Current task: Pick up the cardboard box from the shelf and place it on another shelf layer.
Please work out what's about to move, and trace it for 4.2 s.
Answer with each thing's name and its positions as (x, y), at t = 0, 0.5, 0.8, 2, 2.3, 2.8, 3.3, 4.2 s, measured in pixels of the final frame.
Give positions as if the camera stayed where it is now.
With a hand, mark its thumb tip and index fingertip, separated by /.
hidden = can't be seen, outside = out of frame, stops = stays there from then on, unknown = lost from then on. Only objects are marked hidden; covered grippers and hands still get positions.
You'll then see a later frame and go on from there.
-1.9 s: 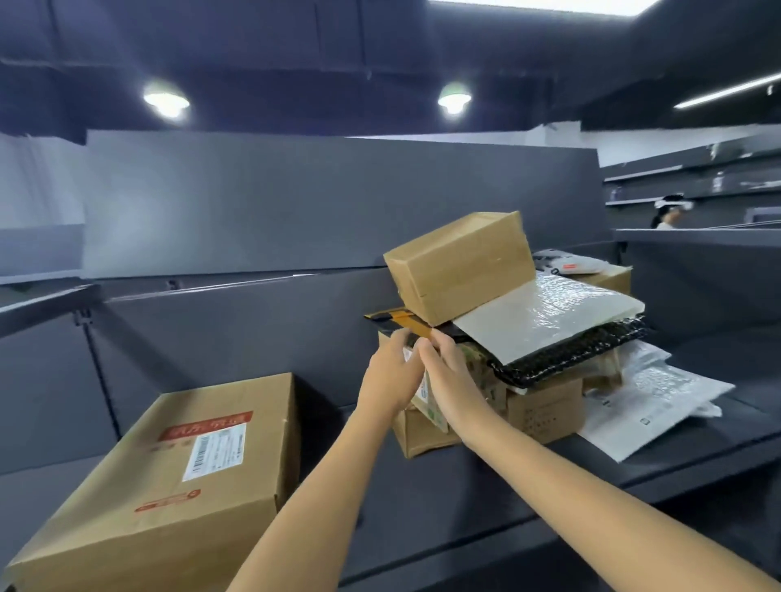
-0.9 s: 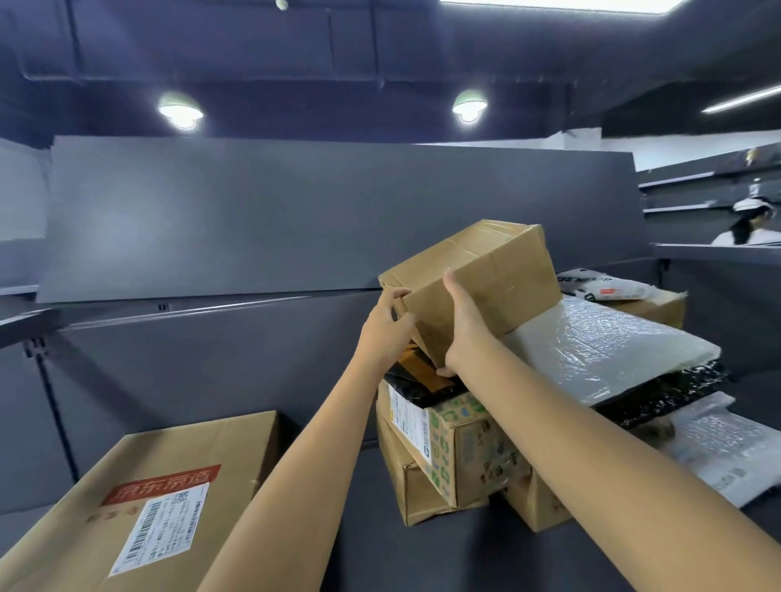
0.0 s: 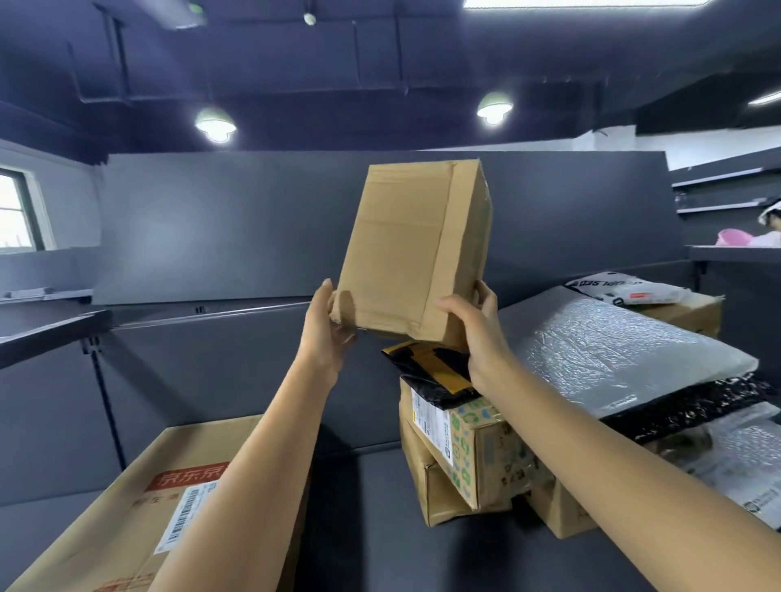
plain brown cardboard box: (415, 250) (393, 264) (386, 262) (337, 286) (286, 350) (141, 463) (121, 445) (120, 444)
left hand: (338, 281)/(361, 290) (356, 315)/(349, 307) (364, 317)/(338, 297) (273, 321)/(271, 288) (198, 332)/(236, 330) (57, 432)/(97, 450) (43, 420)/(88, 430) (239, 343)/(236, 313)
right hand: (433, 293)/(464, 280) (446, 316)/(457, 286) (400, 275)/(421, 263) (375, 318)/(394, 289) (336, 313)/(324, 343) (192, 400)/(173, 431) (176, 394)/(173, 413) (319, 378)/(343, 338)

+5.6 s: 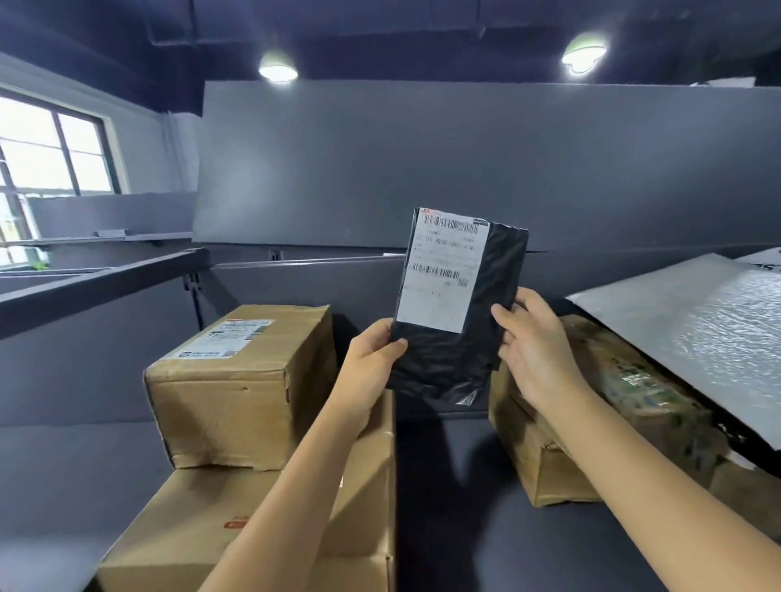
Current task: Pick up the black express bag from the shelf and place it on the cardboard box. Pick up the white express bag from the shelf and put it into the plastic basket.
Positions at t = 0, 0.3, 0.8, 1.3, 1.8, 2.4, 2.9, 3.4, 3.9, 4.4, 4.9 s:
small black express bag: (458, 308) (415, 321) (384, 293) (384, 356) (345, 406) (399, 425) stops
white express bag with handwriting: (702, 336) (702, 336) (702, 336) (702, 336) (702, 336) (702, 336) outside (734, 280) (675, 198) (644, 152) (632, 189)
left hand: (399, 344)/(419, 326) (364, 346)/(378, 327) (342, 336)/(345, 311) (376, 399)/(374, 396) (384, 438)/(371, 411) (557, 369)/(537, 357) (645, 367)/(647, 340) (636, 354)/(611, 334) (662, 341)/(603, 306) (571, 289)/(580, 303) (556, 314)/(549, 299)
right hand: (491, 306)/(488, 294) (450, 312)/(447, 300) (424, 279)/(424, 265) (417, 358)/(413, 336) (370, 391)/(385, 372) (543, 326)/(559, 295) (703, 398)/(713, 368) (761, 287)/(718, 249) outside outside (753, 278)/(758, 233)

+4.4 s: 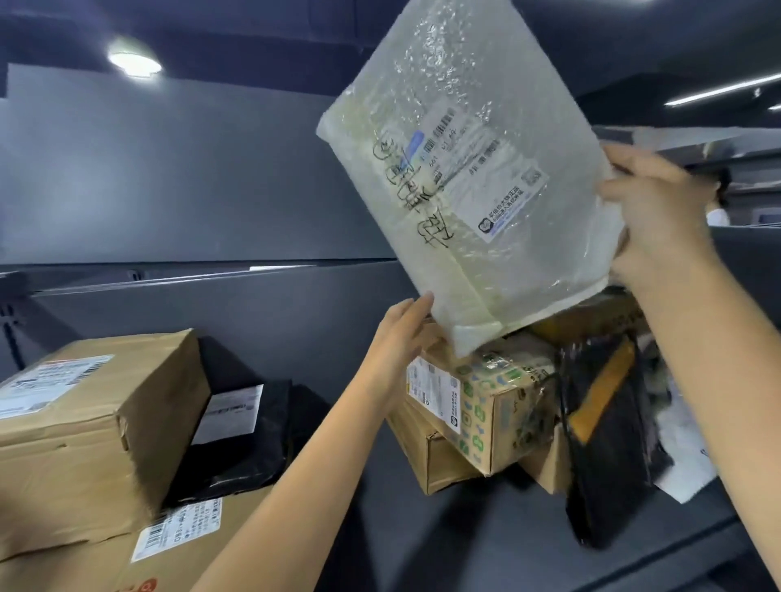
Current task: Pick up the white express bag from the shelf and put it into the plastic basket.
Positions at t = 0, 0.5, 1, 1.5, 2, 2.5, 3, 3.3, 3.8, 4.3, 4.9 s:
white express bag with handwriting: (470, 171) (469, 202) (473, 263) (450, 288) (431, 273) (359, 291) (366, 316) (381, 307) (412, 311) (409, 333) (594, 448)
left hand: (432, 291)/(443, 302) (423, 314)/(418, 301) (378, 323)/(375, 301) (341, 314)/(341, 314) (306, 307)/(310, 303) (222, 291)/(216, 280) (234, 293)/(229, 296) (246, 305)/(251, 303) (284, 301)/(282, 292) (271, 322)/(271, 319) (429, 406)/(434, 390)
right hand: (588, 185)/(582, 142) (561, 272)/(560, 237) (538, 258)/(523, 242) (503, 280)/(499, 258) (469, 297)/(466, 284) (518, 282)/(505, 265) (461, 301)/(456, 289) (475, 298)/(473, 283) (514, 305)/(508, 289) (531, 323)/(501, 295) outside

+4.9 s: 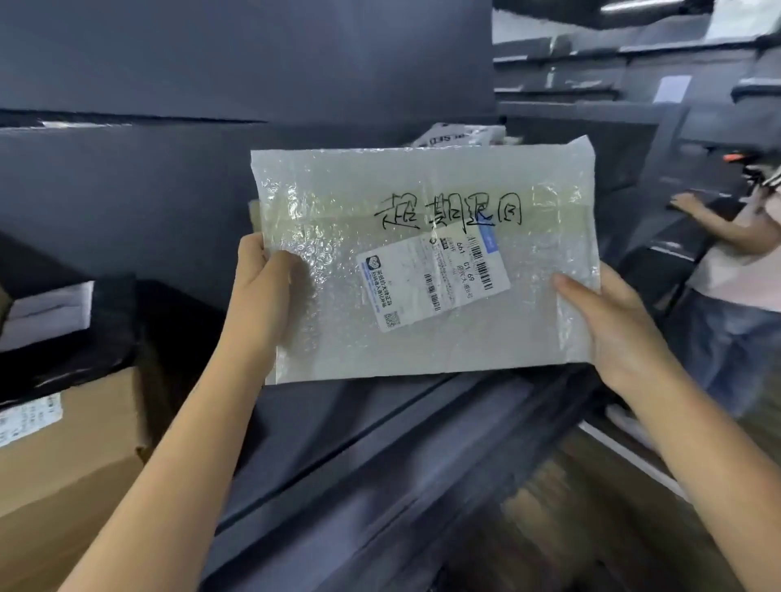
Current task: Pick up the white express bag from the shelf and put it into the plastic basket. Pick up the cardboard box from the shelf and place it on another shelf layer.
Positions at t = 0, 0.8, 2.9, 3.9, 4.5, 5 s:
white express bag with handwriting: (427, 262) (738, 574) hidden outside outside hidden
left hand: (286, 258)/(290, 242) (601, 531)/(595, 520) unknown
right hand: (555, 275)/(549, 257) outside unknown

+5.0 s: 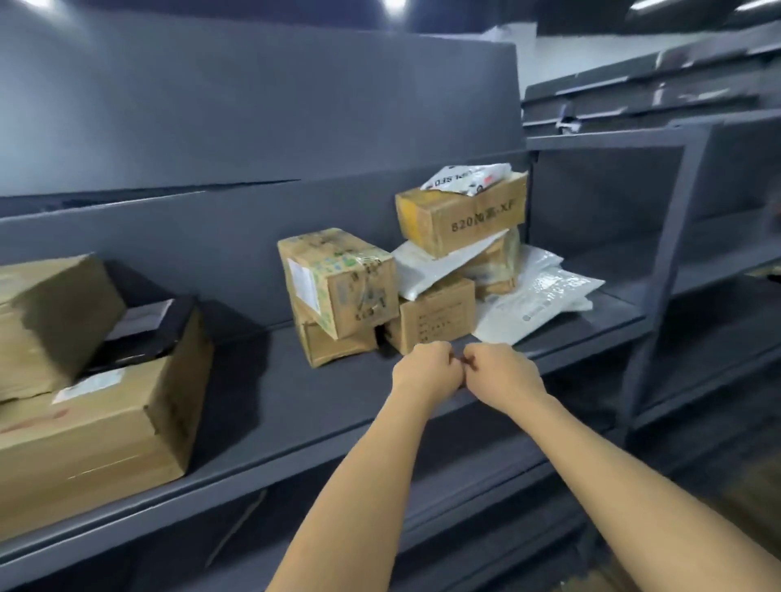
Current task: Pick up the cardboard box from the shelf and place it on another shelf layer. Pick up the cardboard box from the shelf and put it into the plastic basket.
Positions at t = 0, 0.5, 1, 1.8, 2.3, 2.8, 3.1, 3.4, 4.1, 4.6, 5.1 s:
cardboard box with green pattern: (338, 281) (317, 278) (323, 278) (272, 239) (229, 237) (199, 237) (165, 253) (129, 302) (139, 296) (116, 305) (116, 305)
small cardboard box with handwriting: (334, 342) (334, 342) (334, 342) (334, 342) (334, 342) (334, 342) (334, 342) (334, 342) (334, 342) (313, 309) (320, 304)
left hand: (448, 361)/(447, 371) (298, 284)/(306, 292) (303, 296)/(307, 300) (230, 252)/(235, 228) (187, 253)/(230, 251) (151, 253)/(196, 249) (100, 239)/(142, 237) (78, 241)/(79, 238) (113, 264)/(115, 267) (297, 275)/(297, 265) (308, 322)/(297, 316)
right hand: (465, 359)/(472, 371) (315, 290)/(359, 237) (320, 265)/(347, 237) (307, 268)/(308, 255) (251, 298)/(283, 240) (224, 286)/(249, 240) (184, 244)/(200, 233) (119, 250)/(155, 243) (113, 305)/(141, 251) (288, 322)/(304, 297) (333, 308)/(382, 319)

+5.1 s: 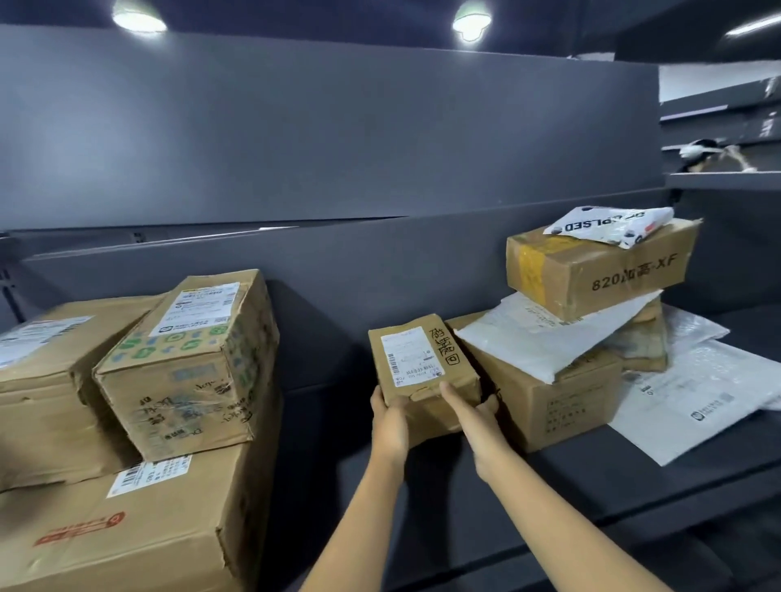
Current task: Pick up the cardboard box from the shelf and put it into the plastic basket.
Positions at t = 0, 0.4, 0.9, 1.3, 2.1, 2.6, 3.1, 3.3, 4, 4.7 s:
small cardboard box with handwriting: (425, 373) (406, 369) (419, 385) (422, 378) (409, 405) (435, 408) (370, 428) (357, 450) outside hidden
left hand: (407, 395)/(389, 381) (390, 394)/(369, 380) (349, 364)/(372, 360) (351, 365)/(351, 339) (324, 394)/(360, 385) (363, 386)/(389, 369) (337, 390)/(354, 362) (326, 408)/(340, 375) outside outside
right hand: (439, 380)/(490, 391) (424, 389)/(470, 362) (462, 349)/(471, 321) (497, 323)/(456, 326) (447, 341)/(462, 316) (495, 355)/(506, 328) (487, 366)/(477, 347) (485, 385)/(470, 365) outside unknown

